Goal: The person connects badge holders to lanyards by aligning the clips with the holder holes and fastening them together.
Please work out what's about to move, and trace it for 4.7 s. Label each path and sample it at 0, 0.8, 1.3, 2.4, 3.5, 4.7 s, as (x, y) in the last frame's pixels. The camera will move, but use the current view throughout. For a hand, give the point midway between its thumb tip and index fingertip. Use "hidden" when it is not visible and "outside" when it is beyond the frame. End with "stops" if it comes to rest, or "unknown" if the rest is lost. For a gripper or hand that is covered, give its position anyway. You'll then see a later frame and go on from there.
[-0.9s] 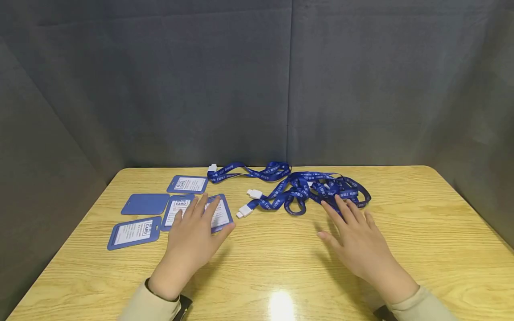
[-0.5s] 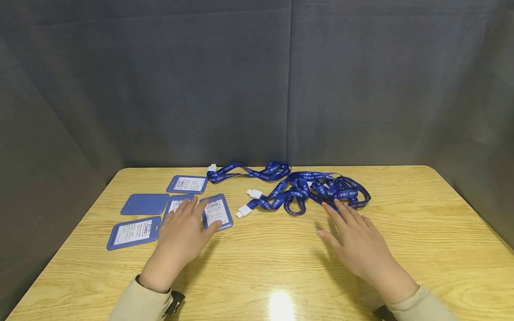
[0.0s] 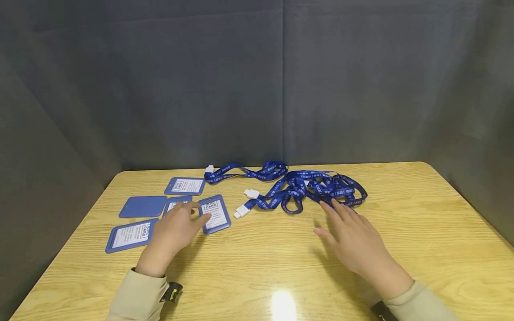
blue ID badge holder: (214, 214) (216, 214) (216, 212) (213, 198) (209, 189) (206, 187)
blue lanyard with white clip: (279, 199) (279, 199) (279, 199) (279, 199) (279, 199) (253, 202)
left hand: (209, 208) (215, 207) (214, 206) (214, 199) (212, 186) (210, 183)

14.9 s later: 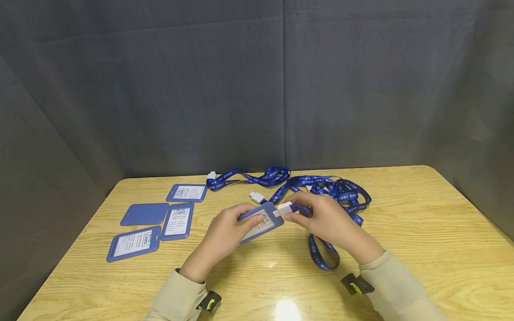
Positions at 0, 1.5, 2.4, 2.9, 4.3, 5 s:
blue ID badge holder: (259, 222) (237, 207) (224, 210) (224, 213) (224, 220) (222, 220)
blue lanyard with white clip: (312, 239) (294, 219) (279, 214) (275, 213) stops
left hand: (264, 211) (239, 192) (224, 195) (221, 202) (222, 204) (203, 201)

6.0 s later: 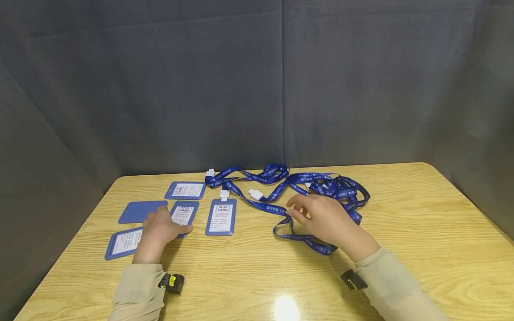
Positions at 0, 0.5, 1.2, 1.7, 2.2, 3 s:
blue ID badge holder: (181, 217) (186, 217) (188, 206) (191, 202) (201, 201) (207, 200)
left hand: (183, 215) (186, 216) (189, 201) (193, 193) (204, 193) (210, 193)
right hand: (287, 208) (289, 208) (289, 207) (291, 205) (298, 194) (268, 183)

